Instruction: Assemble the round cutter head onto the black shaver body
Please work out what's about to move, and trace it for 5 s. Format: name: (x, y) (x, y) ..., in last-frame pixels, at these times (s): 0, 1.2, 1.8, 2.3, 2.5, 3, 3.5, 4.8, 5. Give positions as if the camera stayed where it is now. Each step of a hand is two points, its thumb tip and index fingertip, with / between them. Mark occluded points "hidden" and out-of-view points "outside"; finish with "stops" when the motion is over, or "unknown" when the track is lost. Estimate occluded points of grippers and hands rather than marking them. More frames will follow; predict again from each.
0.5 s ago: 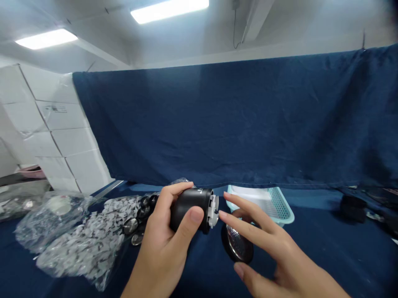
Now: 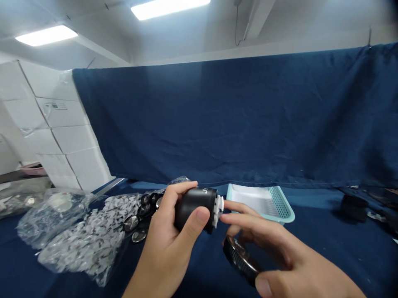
black shaver body: (197, 209) (206, 213) (213, 218) (213, 225) (215, 233) (213, 214) (214, 216) (218, 216) (220, 218)
round black cutter head: (241, 260) (242, 217) (236, 224) (233, 228) (235, 232) (233, 214) (234, 218) (237, 218) (240, 218)
left hand: (201, 204)/(193, 186) (211, 210)/(204, 190) (215, 207)/(214, 196) (221, 202)/(223, 201) (223, 203)/(230, 213) (216, 206)/(211, 194) (217, 209)/(212, 196) (223, 209)/(216, 195) (228, 220)/(216, 197)
right hand: (255, 289)/(229, 221) (246, 240)/(249, 201) (244, 242)/(232, 221) (251, 246)/(227, 230) (255, 251)/(227, 241) (234, 241)/(237, 193) (243, 232)/(233, 214) (236, 240)/(233, 200) (237, 209)/(231, 216)

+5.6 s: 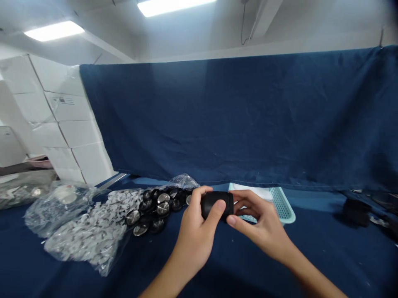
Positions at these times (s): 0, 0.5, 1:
black shaver body: (215, 205) (218, 213) (223, 204)
round black cutter head: (231, 206) (235, 211) (246, 205)
left hand: (219, 200)/(213, 191) (225, 216)/(212, 194) (230, 207)/(221, 195)
right hand: (228, 220)/(229, 196) (230, 223)/(230, 199) (243, 210)/(242, 190)

